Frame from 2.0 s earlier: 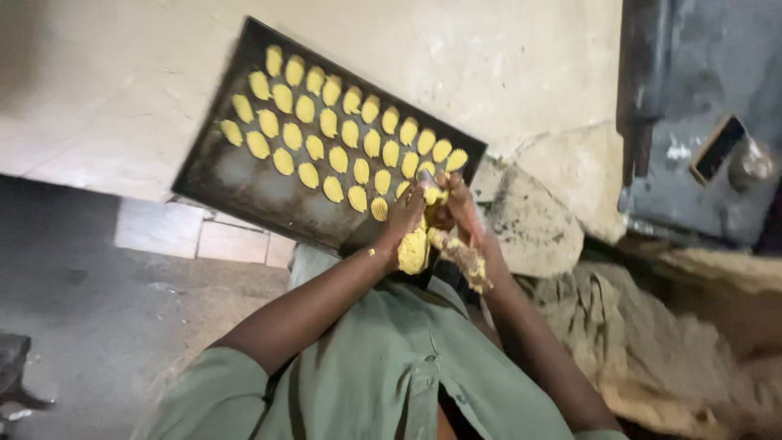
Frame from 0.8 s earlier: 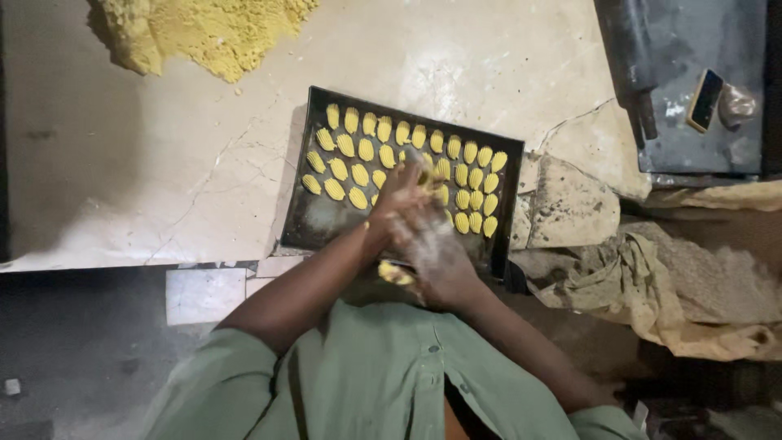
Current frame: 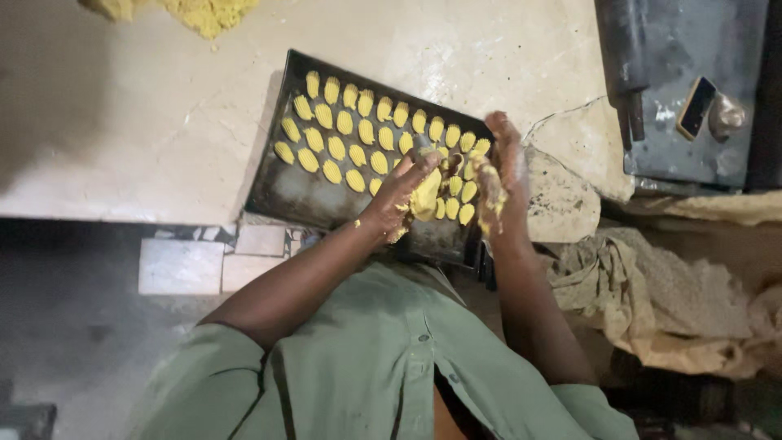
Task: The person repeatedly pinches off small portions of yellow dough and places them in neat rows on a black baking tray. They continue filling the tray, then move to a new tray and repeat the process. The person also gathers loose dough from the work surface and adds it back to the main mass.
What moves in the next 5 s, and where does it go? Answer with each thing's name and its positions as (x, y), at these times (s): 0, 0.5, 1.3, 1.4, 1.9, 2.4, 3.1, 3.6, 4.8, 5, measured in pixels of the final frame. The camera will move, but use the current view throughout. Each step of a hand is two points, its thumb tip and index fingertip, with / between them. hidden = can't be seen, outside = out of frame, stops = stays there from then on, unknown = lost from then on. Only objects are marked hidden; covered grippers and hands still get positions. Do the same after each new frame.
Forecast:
metal piping nozzle: (423, 150) (462, 205) (296, 188) (287, 180) hidden hidden hidden hidden (420, 222) (413, 198)
small lump of yellow dough: (425, 193) (460, 246) (326, 217) (315, 208) (338, 214) (367, 224) (405, 228) (432, 242) (443, 244) (438, 218)
left hand: (434, 154)/(446, 152) (480, 216)/(468, 205) (293, 186)/(315, 185) (282, 181)/(303, 178) (306, 188)/(327, 186) (337, 204)/(356, 201) (375, 211)/(391, 204) (394, 218)/(413, 216) (421, 226)/(439, 223) (415, 201)/(422, 194)
right hand: (468, 151)/(492, 105) (487, 164)/(473, 151) (321, 197)/(312, 181) (301, 188)/(294, 180) (326, 190)/(313, 182) (328, 191)/(327, 181) (385, 209)/(379, 203) (401, 211)/(400, 204) (458, 243)/(437, 219) (461, 230)/(444, 179)

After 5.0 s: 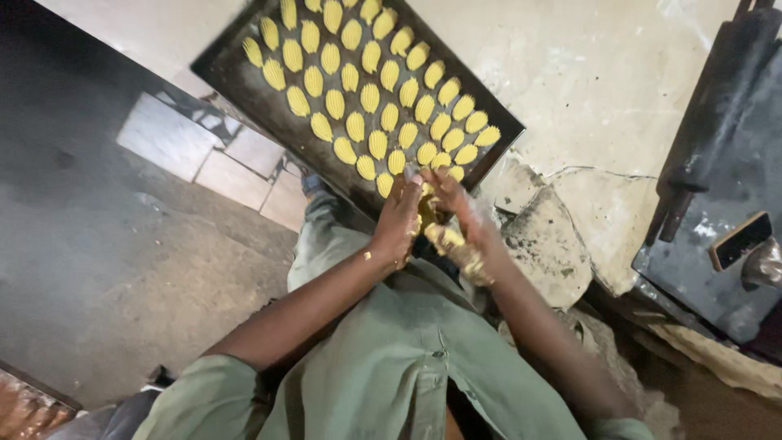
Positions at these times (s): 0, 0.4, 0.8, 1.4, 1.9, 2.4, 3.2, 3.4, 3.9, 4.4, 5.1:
metal piping nozzle: (412, 176) (399, 162) (296, 125) (302, 121) (329, 148) (339, 171) (382, 194) hidden hidden hidden (278, 128)
small lump of yellow dough: (426, 210) (407, 201) (319, 152) (321, 139) (348, 179) (367, 203) (405, 220) (415, 231) (428, 242) hidden hidden
left hand: (412, 179)/(424, 177) (388, 160)/(412, 166) (305, 128)/(326, 131) (291, 111)/(319, 104) (326, 154)/(353, 152) (342, 169)/(366, 162) (386, 194)/(402, 183) (393, 202)/(413, 192) (405, 219)/(423, 208) (411, 203)/(425, 217) (279, 121)/(299, 117)
right hand: (436, 229)/(448, 167) (404, 204)/(427, 137) (339, 148)/(321, 120) (335, 155)/(327, 130) (344, 152)/(337, 137) (344, 162)/(349, 155) (395, 185)/(394, 181) (398, 203)/(398, 196) (407, 221)/(404, 214) (419, 197)/(407, 178) (293, 121)/(294, 112)

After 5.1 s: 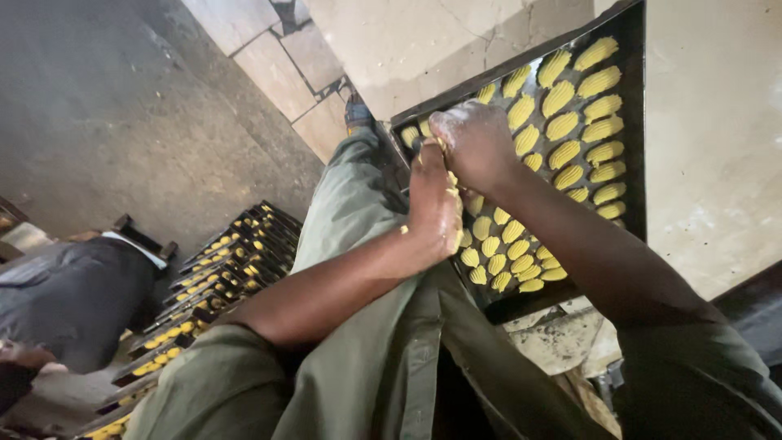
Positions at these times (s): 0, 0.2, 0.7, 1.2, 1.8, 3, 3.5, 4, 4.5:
black baking tray: (538, 165) (538, 165) (538, 165) (538, 165) (538, 165) (538, 165) (523, 180) (477, 167) outside
metal piping nozzle: (420, 144) (446, 156) (517, 187) (579, 247) (519, 216) (531, 287) (522, 282) (479, 192) (500, 274)
left hand: (430, 144)/(453, 153) (439, 154)/(466, 163) (523, 206)/(520, 186) (581, 256)/(574, 259) (523, 227)/(513, 232) (536, 300)/(531, 287) (537, 282)/(508, 281) (488, 186)/(454, 203) (505, 259)/(469, 270)
right hand: (438, 142)/(443, 132) (444, 152)/(447, 144) (521, 318)/(567, 242) (539, 322)/(589, 298) (473, 255)/(544, 233) (582, 314)/(585, 267) (573, 306)/(607, 302) (432, 296)/(427, 303) outside

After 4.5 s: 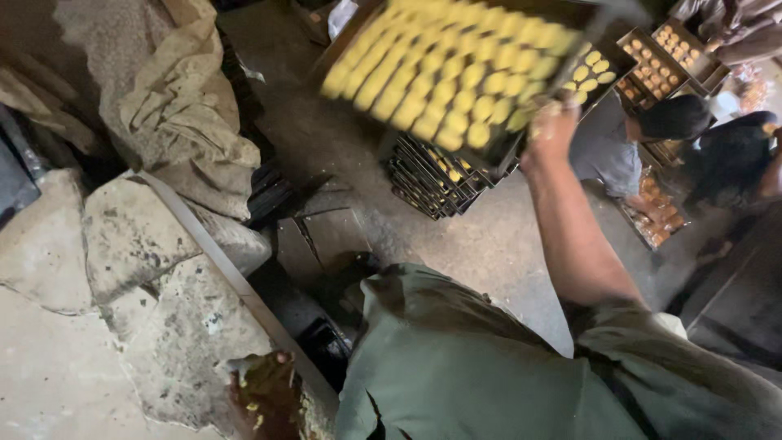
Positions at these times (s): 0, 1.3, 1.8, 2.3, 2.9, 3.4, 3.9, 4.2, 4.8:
metal piping nozzle: (230, 368) (186, 414) outside (410, 367) (452, 420) (463, 425) (447, 428) outside (501, 432)
left hand: (230, 388)/(259, 360) (184, 395)/(187, 405) outside/(280, 438) (390, 369)/(400, 363) (433, 419)/(434, 406) (454, 427)/(451, 415) (436, 428)/(434, 414) outside/(438, 432) (488, 439)/(491, 423)
right hand: (547, 95)/(550, 85) (139, 225)/(134, 225) outside unknown

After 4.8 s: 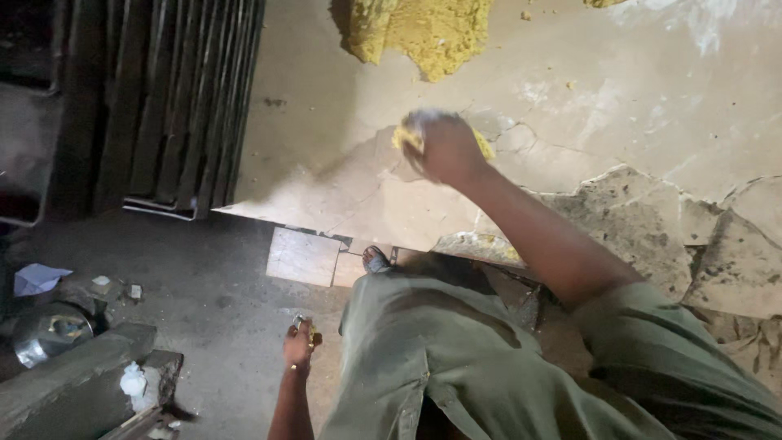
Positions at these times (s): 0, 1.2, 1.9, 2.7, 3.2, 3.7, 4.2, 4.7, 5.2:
metal piping nozzle: (302, 323) hidden (400, 250) hidden hidden hidden (451, 138) (388, 162) (347, 197)
large lump of yellow dough: (442, 141) (503, 176) (522, 165) (560, 129) (585, 106) (600, 169) (674, 128) (388, 231) (355, 265)
left hand: (310, 310)/(312, 319) outside/(598, 408) (381, 261)/(411, 243) (309, 249)/(332, 239) (347, 199)/(364, 194) (420, 144)/(450, 140) (454, 143)/(460, 142) (379, 164)/(424, 161) (347, 198)/(384, 215)
right hand: (402, 142)/(399, 117) (511, 206)/(526, 173) (464, 197)/(467, 166) unknown

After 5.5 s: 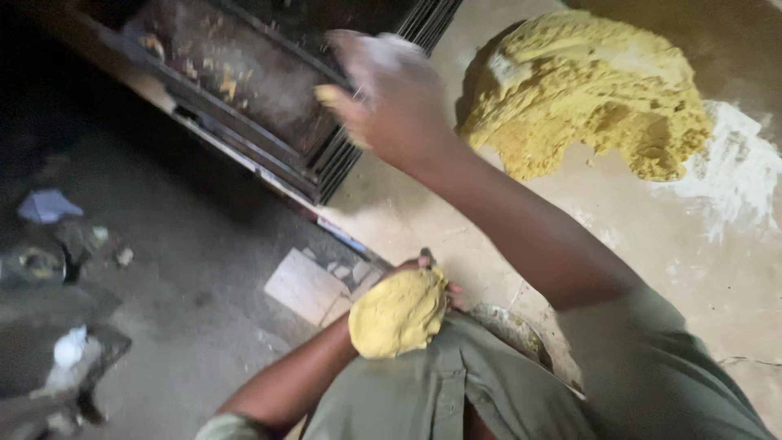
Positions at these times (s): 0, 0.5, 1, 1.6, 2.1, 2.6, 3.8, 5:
black baking tray: (324, 24) (590, 162) outside (637, 332) (583, 326) (629, 349) stops
metal piping nozzle: (426, 257) (425, 262) (493, 265) hidden hidden hidden hidden hidden
large lump of yellow dough: (397, 313) (393, 317) (451, 294) (523, 363) (561, 394) (544, 374) (581, 340) (618, 370)
left hand: (425, 261)/(457, 293) (419, 272)/(448, 283) (479, 252)/(508, 291) (540, 322)/(568, 347) (568, 350)/(595, 372) (564, 340)/(575, 357) (602, 303)/(615, 316) (635, 334)/(649, 350)

